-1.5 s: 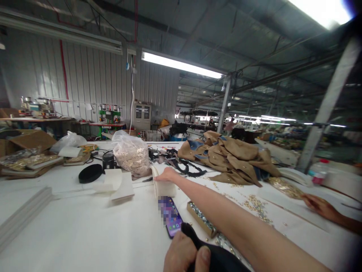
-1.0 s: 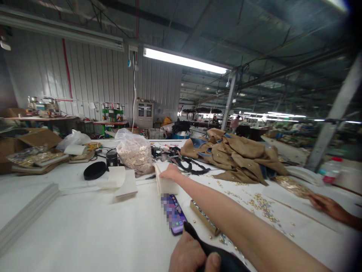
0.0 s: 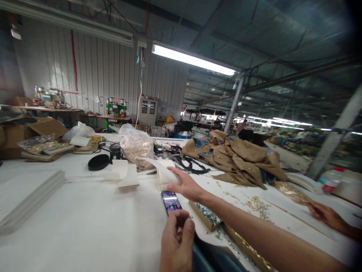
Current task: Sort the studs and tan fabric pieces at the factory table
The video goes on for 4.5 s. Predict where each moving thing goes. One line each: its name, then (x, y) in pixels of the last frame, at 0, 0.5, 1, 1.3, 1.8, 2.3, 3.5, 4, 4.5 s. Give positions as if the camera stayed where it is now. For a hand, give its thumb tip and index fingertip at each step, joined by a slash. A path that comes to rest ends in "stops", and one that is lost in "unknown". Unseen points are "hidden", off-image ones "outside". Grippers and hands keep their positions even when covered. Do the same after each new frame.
translucent white paper sheet: (164, 172) (164, 203) (163, 203) (162, 205) (162, 206) (160, 206) (155, 199) (161, 197) (166, 201)
left hand: (187, 218)/(188, 219) (166, 204)/(166, 212) (160, 205)/(165, 213) (158, 206)/(163, 215) (157, 208)/(161, 210) (155, 209)/(159, 206) (154, 209)/(158, 213) (153, 205)/(158, 216) (155, 204)/(159, 217)
right hand: (168, 186)/(169, 167) (179, 231)/(165, 197) (175, 228)/(164, 199) (173, 230)/(162, 198) (173, 232)/(162, 199) (173, 234)/(160, 201) (169, 207)/(161, 199) (173, 206)/(176, 185) (178, 198)/(174, 189)

